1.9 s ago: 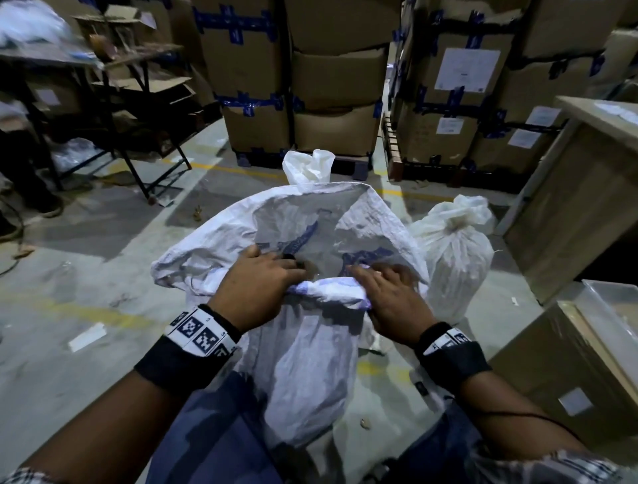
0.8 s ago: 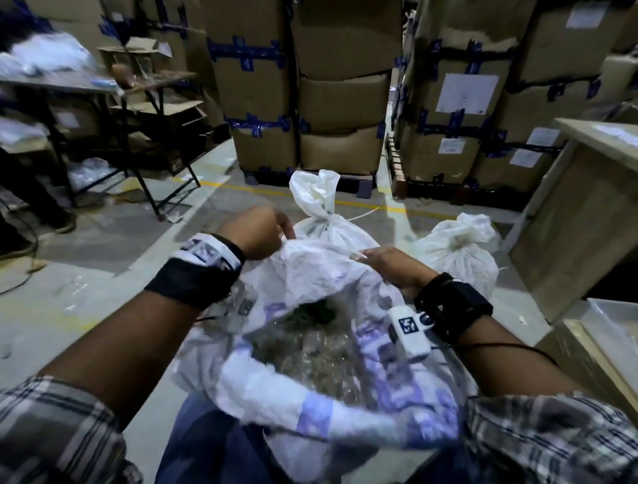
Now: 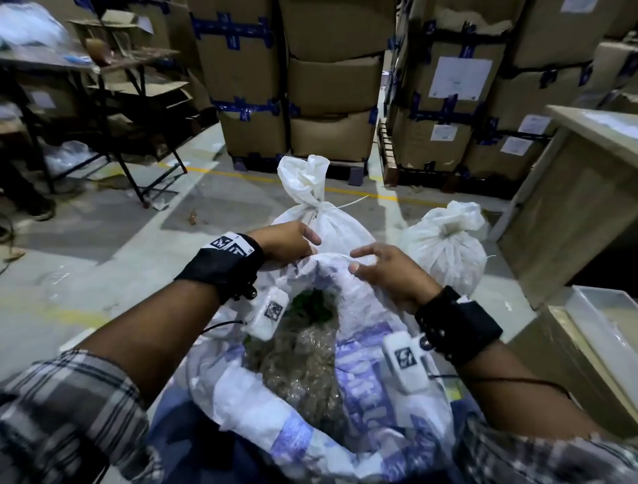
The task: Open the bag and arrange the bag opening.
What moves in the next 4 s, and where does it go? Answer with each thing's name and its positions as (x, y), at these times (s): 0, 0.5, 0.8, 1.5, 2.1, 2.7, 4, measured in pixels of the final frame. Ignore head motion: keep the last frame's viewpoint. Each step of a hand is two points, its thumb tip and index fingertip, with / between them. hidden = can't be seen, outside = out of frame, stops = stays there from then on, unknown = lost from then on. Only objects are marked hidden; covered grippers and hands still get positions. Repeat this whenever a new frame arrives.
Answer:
white woven sack with blue print: (314, 369) (313, 377) (308, 375) (310, 381) (311, 379) (303, 373) (300, 356)
left hand: (316, 247)/(319, 241) (330, 271)/(330, 260) (309, 268)/(312, 267) (336, 270)/(310, 278) (336, 292)/(334, 284) (306, 284)/(308, 284) (299, 273)/(293, 276)
right hand: (351, 265)/(351, 257) (357, 260)/(367, 263) (356, 287)/(356, 277) (349, 288)/(354, 279) (351, 301)/(343, 305) (349, 314)/(332, 306) (353, 324)/(376, 334)

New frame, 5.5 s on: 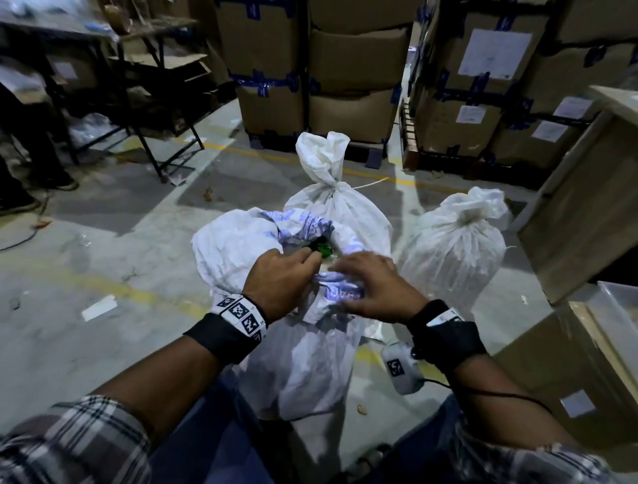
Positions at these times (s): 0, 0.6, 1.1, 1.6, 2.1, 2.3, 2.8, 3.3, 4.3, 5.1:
left hand: (305, 279)/(307, 270) (312, 273)/(306, 254) (290, 257)/(302, 240) (314, 286)/(302, 255) (306, 286)/(313, 272) (304, 286)/(312, 282) (302, 299)/(310, 297) (274, 281)/(245, 265) (237, 266)/(231, 256) (224, 259)/(227, 259)
right hand: (341, 303)/(333, 273) (343, 277)/(327, 253) (352, 265)/(341, 247) (355, 285)/(341, 257) (341, 310)/(338, 297) (348, 307)/(346, 287) (332, 320)/(336, 303) (339, 308)/(339, 299) (335, 320)/(334, 318) (310, 338)/(307, 330)

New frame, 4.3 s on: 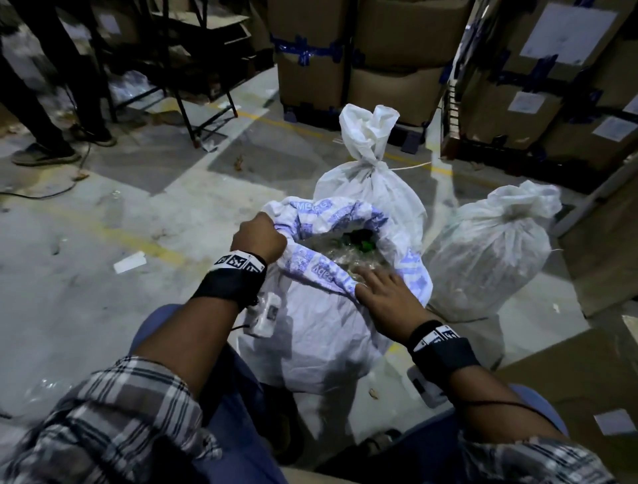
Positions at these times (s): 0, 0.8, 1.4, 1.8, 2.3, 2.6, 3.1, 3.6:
white woven sack with blue print: (329, 289) (327, 287) (326, 291) (328, 292) (331, 308) (331, 316) (339, 319) (330, 330)
left hand: (274, 235)/(268, 225) (261, 227)/(265, 227) (260, 219)/(253, 220) (274, 225)/(271, 231) (286, 219)/(277, 214) (289, 213)/(287, 222) (307, 226)/(299, 215) (302, 227)/(290, 253)
right hand: (369, 302)/(367, 299) (340, 317)/(338, 308) (334, 318)/(329, 295) (341, 366)/(328, 335) (335, 224)/(336, 196) (348, 216)/(349, 221) (348, 242)/(358, 234) (357, 231)/(356, 232)

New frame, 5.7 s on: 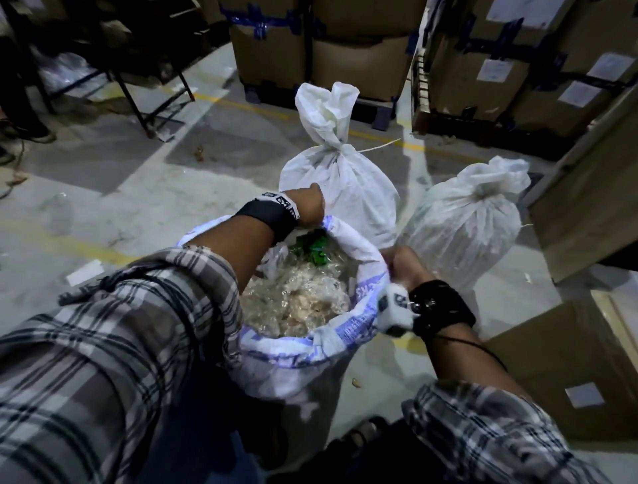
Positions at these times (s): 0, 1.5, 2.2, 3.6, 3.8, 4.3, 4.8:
white woven sack with blue print: (294, 304) (271, 288) (283, 313) (289, 299) (291, 297) (293, 300) (300, 306)
left hand: (318, 204)/(312, 197) (339, 327)/(328, 304) (335, 319)/(328, 299) (224, 237)/(212, 255) (211, 247)/(211, 253) (224, 229)/(216, 239) (233, 229)/(220, 237)
right hand: (370, 258)/(358, 259) (366, 300)/(355, 295) (347, 328)/(335, 298) (313, 311)/(292, 276) (320, 320)/(288, 285) (327, 367)/(293, 321) (304, 218)/(301, 196)

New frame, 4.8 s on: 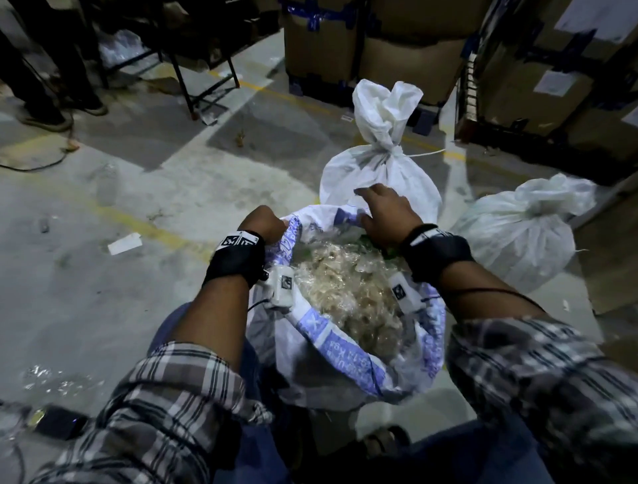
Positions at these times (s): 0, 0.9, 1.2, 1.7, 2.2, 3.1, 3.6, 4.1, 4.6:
white woven sack with blue print: (344, 304) (302, 312) (301, 308) (315, 303) (325, 288) (329, 283) (320, 284) (312, 288) (311, 287)
left hand: (286, 218)/(270, 225) (235, 222)/(235, 221) (235, 217)/(228, 223) (250, 230)/(241, 234) (255, 232)/(258, 228) (261, 230)/(254, 248) (253, 234)/(250, 246) (254, 231)/(222, 222) (259, 246)/(239, 250)
right hand: (360, 216)/(358, 193) (368, 242)/(388, 247) (378, 260)/(377, 267) (381, 260)/(397, 267) (400, 274)/(394, 278) (409, 288)/(399, 291) (395, 288)/(385, 283) (376, 305)/(375, 303) (372, 309)/(364, 299)

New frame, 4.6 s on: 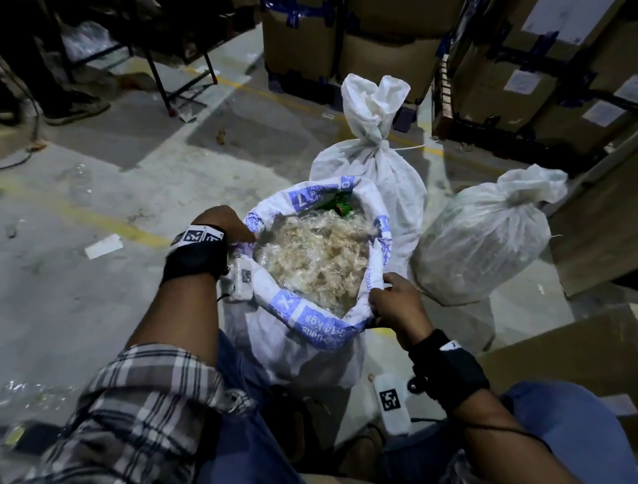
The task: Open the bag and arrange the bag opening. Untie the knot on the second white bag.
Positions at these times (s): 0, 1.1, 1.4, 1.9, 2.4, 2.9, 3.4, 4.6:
white woven sack with blue print: (309, 279) (199, 167) (207, 185) (231, 187) (232, 197) stops
plain white sack tied with string: (374, 168) (374, 168) (374, 168) (374, 168) (367, 187) (361, 193) (358, 229) (383, 278)
left hand: (258, 239)/(237, 243) (136, 175)/(123, 166) (164, 222)/(159, 215) (197, 208)/(183, 203) (334, 229)/(338, 223) (350, 227)/(352, 225) (367, 222)/(373, 214) (415, 226)/(448, 202)
right hand: (375, 295)/(366, 287) (270, 152)/(269, 134) (252, 184)/(260, 173) (288, 204)/(289, 191) (363, 200)/(365, 194) (372, 179)/(381, 180) (375, 224)/(391, 231) (389, 253)/(402, 245)

